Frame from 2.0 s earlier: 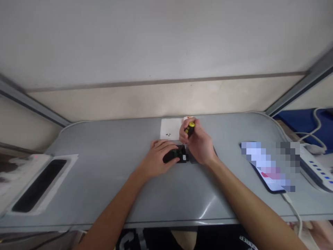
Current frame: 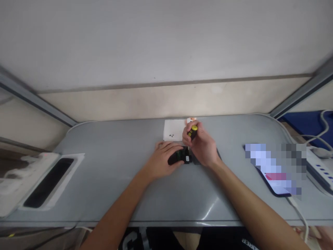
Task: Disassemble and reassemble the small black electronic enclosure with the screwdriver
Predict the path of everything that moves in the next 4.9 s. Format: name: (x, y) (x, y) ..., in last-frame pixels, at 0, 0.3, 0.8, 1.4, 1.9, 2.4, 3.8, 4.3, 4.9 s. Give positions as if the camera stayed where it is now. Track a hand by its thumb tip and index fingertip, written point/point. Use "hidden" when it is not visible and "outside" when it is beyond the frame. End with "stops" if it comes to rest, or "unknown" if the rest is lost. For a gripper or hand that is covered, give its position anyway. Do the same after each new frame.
black and yellow screwdriver: (193, 134) (193, 134) (193, 134) (193, 134) (191, 136) (204, 126) (175, 131) (176, 132) (174, 130)
left hand: (182, 161)/(184, 150) (183, 161)/(184, 149) (183, 161)/(184, 150) (181, 157)/(182, 150) (179, 154)/(181, 151) (177, 148)/(177, 150) (169, 145)/(168, 151) stops
right hand: (198, 122)/(190, 132) (198, 122)/(190, 132) (199, 122)/(190, 132) (197, 122)/(189, 133) (196, 122)/(188, 132) (213, 114)/(208, 120) (180, 114)/(176, 126) (181, 115)/(178, 127) (180, 115)/(172, 123)

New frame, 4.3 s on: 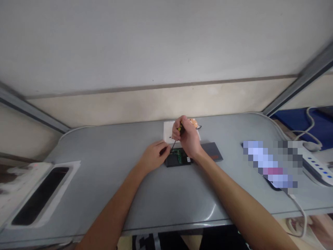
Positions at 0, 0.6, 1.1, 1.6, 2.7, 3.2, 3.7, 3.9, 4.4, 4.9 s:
right hand: (182, 116)/(180, 128) (181, 116)/(173, 125) (181, 118)/(177, 124) (181, 117)/(176, 127) (187, 112)/(179, 122) (186, 112)/(182, 121) (185, 113)/(181, 122) (181, 116)/(180, 123) (178, 120)/(175, 123) (184, 116)/(178, 121)

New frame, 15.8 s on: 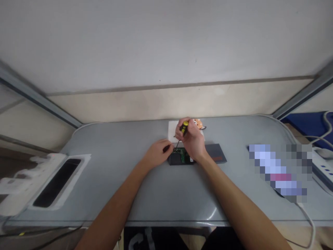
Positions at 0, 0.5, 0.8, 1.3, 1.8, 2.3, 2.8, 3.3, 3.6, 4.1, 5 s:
black and yellow screwdriver: (183, 131) (182, 131) (183, 130) (188, 127) (210, 118) (229, 115) (236, 116) (218, 143) (211, 155) (210, 139) (209, 141)
green circuit board: (184, 156) (184, 156) (184, 156) (184, 156) (184, 156) (184, 156) (185, 155) (188, 151) (191, 173) stops
black enclosure base: (178, 160) (178, 159) (178, 159) (179, 159) (181, 159) (184, 158) (184, 158) (184, 158) (184, 158) (184, 158) (183, 153)
left hand: (174, 145)/(172, 151) (173, 145)/(172, 151) (173, 145)/(172, 151) (175, 148)/(176, 149) (174, 143)/(176, 145) (187, 132)/(186, 135) (187, 165)/(190, 147) (192, 162)/(194, 142) (196, 185)/(201, 167) (169, 146)/(169, 146) (172, 159)/(169, 140)
right hand: (189, 118)/(183, 127) (189, 118)/(182, 127) (190, 118)/(183, 126) (196, 115)/(188, 122) (226, 105)/(212, 112) (246, 104)/(228, 109) (248, 105)/(229, 111) (211, 147)/(208, 142) (207, 158)/(204, 155) (204, 140)/(201, 138) (203, 142)/(203, 140)

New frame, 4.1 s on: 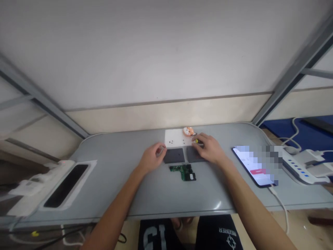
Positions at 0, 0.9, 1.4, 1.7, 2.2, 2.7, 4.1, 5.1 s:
black and yellow screwdriver: (199, 142) (199, 145) (201, 145) (198, 143) (199, 145) (200, 146) (199, 147) (197, 168)
left hand: (165, 150)/(165, 150) (168, 161)/(166, 146) (168, 162)/(166, 146) (166, 161)/(165, 146) (169, 163)/(166, 146) (167, 163)/(166, 146) stops
right hand: (194, 143)/(192, 142) (194, 145)/(194, 144) (195, 144)/(195, 145) (194, 142)/(192, 143) (194, 144)/(195, 146) (194, 144)/(194, 146) (193, 147)/(195, 147) (188, 186)/(183, 171)

